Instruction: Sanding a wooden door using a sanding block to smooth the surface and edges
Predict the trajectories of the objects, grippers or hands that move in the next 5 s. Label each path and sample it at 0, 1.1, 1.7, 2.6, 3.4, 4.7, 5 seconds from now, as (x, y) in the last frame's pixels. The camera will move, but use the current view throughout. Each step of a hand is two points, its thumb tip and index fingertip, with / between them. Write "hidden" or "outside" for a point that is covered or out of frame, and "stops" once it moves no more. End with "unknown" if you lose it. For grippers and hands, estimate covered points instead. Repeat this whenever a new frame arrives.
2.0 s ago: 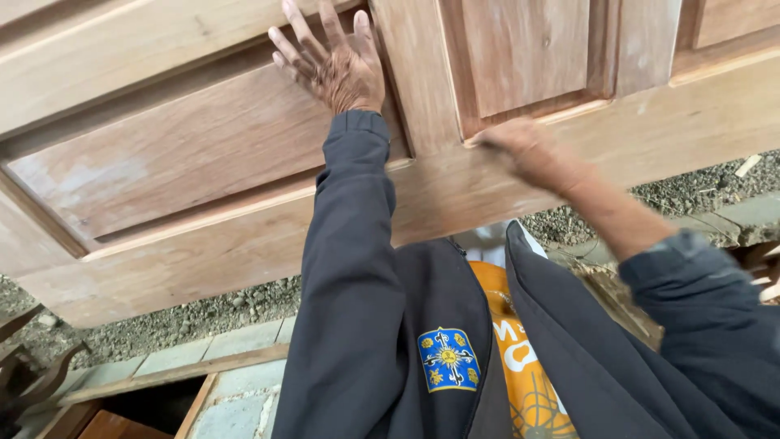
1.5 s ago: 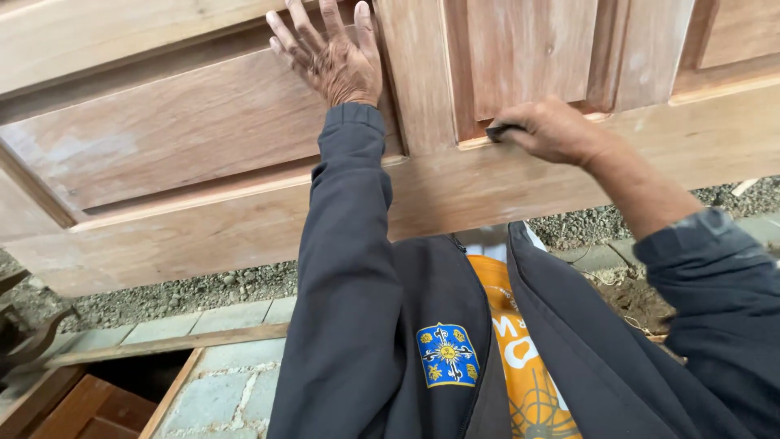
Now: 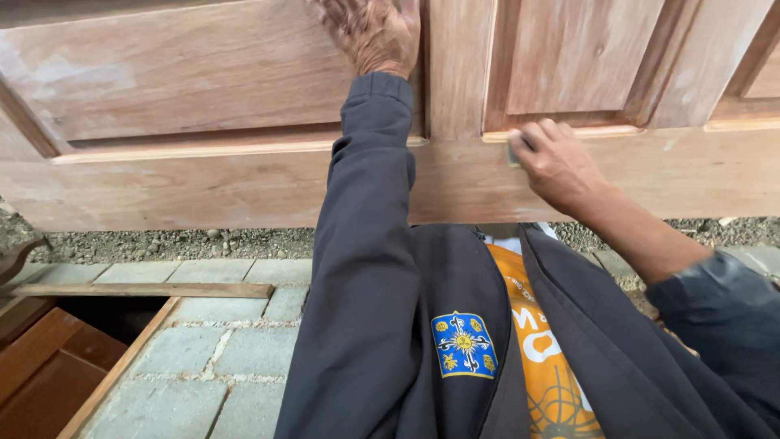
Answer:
folded dark sandpaper: (517, 151) (567, 147) (593, 137) (593, 134) (624, 125) (588, 121) (586, 129)
right hand: (522, 151)/(508, 139) (580, 148)/(578, 154) (607, 141)/(599, 144) (599, 139)/(580, 134) (639, 129)/(636, 145) (591, 128)/(589, 127) (589, 135)/(594, 134)

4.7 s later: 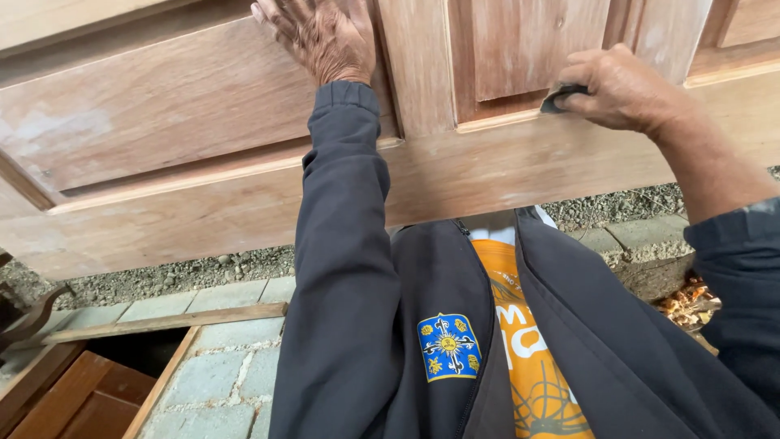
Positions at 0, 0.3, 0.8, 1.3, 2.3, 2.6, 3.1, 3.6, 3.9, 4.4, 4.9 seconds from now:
folded dark sandpaper: (558, 99) (557, 107) (540, 112) (489, 120) (462, 121) (458, 124) (460, 124) (465, 121) (472, 96) (465, 123) (464, 104)
right hand: (561, 106)/(560, 104) (561, 113)/(566, 111) (540, 116)/(542, 117) (496, 125)/(499, 127) (456, 126)/(469, 129) (477, 129)/(475, 129) (465, 130)/(473, 128) (454, 125)/(470, 128) (458, 94)/(460, 96) (457, 117)/(465, 128) (455, 92)/(467, 107)

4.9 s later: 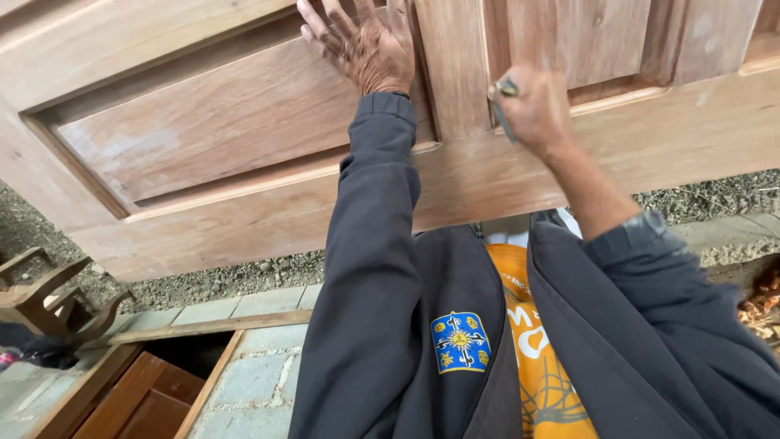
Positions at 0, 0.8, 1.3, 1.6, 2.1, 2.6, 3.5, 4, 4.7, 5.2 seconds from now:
folded dark sandpaper: (503, 102) (554, 100) (561, 120) (696, 108) (674, 92) (663, 96) (666, 100) (667, 97) (572, 78) (620, 82)
left hand: outside (565, 84)/(573, 74) (568, 115)/(555, 118) (670, 100)/(669, 112) (662, 88)/(652, 97) (647, 93)/(651, 93) (649, 102)/(671, 89) (661, 98)/(659, 88) (566, 90)/(564, 78) (630, 81)/(622, 75)
right hand: (494, 91)/(507, 106) (604, 131)/(629, 81) (765, 99)/outside (766, 101)/outside (755, 99)/outside (754, 98)/outside (751, 95)/outside (753, 96)/outside (761, 95)/outside (774, 88)/outside

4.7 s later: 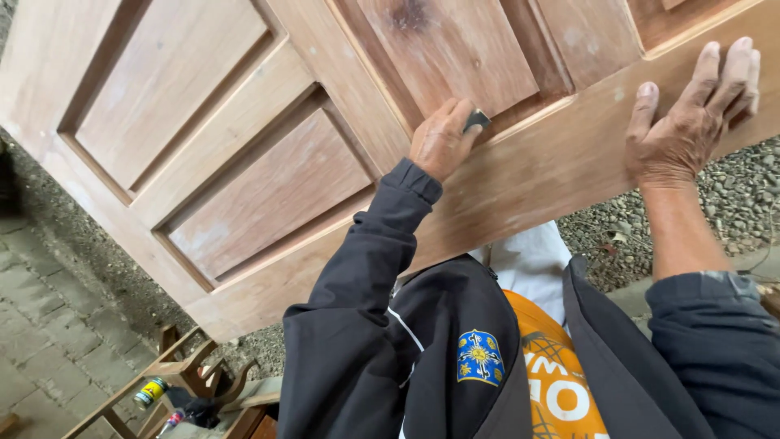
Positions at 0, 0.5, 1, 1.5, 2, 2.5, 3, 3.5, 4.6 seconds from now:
folded dark sandpaper: (477, 119) (513, 112) (543, 95) (558, 86) (541, 103) (522, 110) (548, 102) (552, 97) (555, 92)
left hand: (477, 130)/(468, 122) (521, 108)/(512, 105) (544, 92)/(533, 99) (558, 90)/(544, 91) (541, 96)/(530, 101) (528, 110)/(523, 105) (554, 98)/(548, 96) (554, 98)/(549, 96) (555, 95)/(538, 99)
right hand: (648, 84)/(711, 46) (653, 75)/(715, 40) (654, 72)/(717, 36) (656, 71)/(719, 35) (660, 70)/(723, 33) (661, 72)/(728, 34) (660, 74)/(727, 35) (661, 74)/(728, 35) (658, 80)/(727, 39)

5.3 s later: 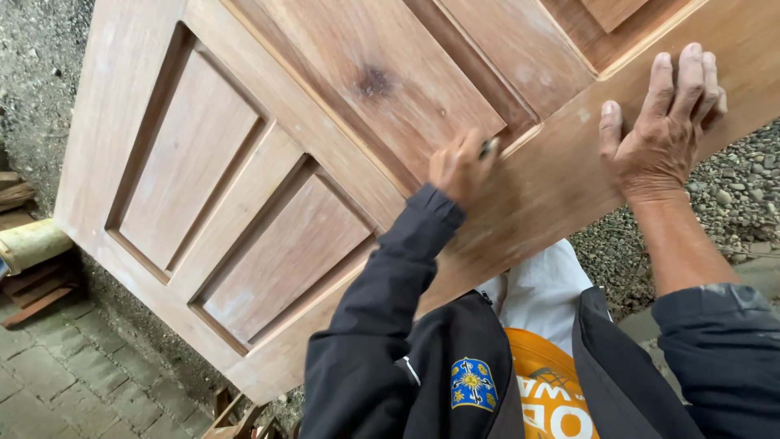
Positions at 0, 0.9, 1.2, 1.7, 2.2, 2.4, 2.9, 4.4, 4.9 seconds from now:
folded dark sandpaper: (487, 148) (501, 138) (457, 182) hidden hidden hidden (512, 134) (506, 116) (512, 127)
left hand: (496, 142)/(482, 150) (500, 140)/(487, 147) (458, 177)/(451, 180) (500, 138)/(492, 143) (485, 154)/(477, 152) (492, 143)/(483, 151) (509, 133)/(499, 138) (504, 109)/(505, 101) (508, 119)/(498, 119)

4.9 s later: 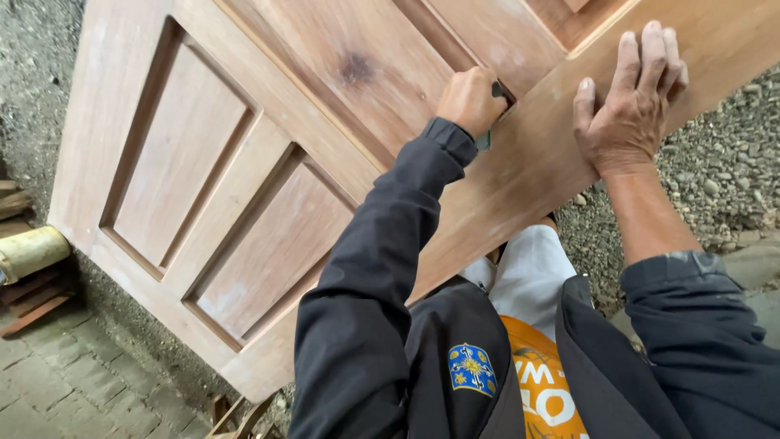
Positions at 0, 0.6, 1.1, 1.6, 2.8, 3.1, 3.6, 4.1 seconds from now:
folded dark sandpaper: (492, 107) (489, 106) (446, 156) (403, 206) (489, 106) (501, 106) (519, 131) (501, 106)
left hand: (488, 99)/(478, 100) (480, 100)/(478, 97) (474, 96)/(482, 94) (408, 180)/(396, 194) (477, 83)/(481, 90) (485, 76)/(490, 87) (516, 101)/(506, 110) (492, 75)/(491, 80)
right hand: (584, 83)/(628, 36) (585, 83)/(627, 37) (581, 82)/(621, 38) (531, 107)/(550, 61) (525, 80)/(539, 55) (528, 78)/(541, 55) (528, 78)/(542, 56) (537, 82)/(543, 57)

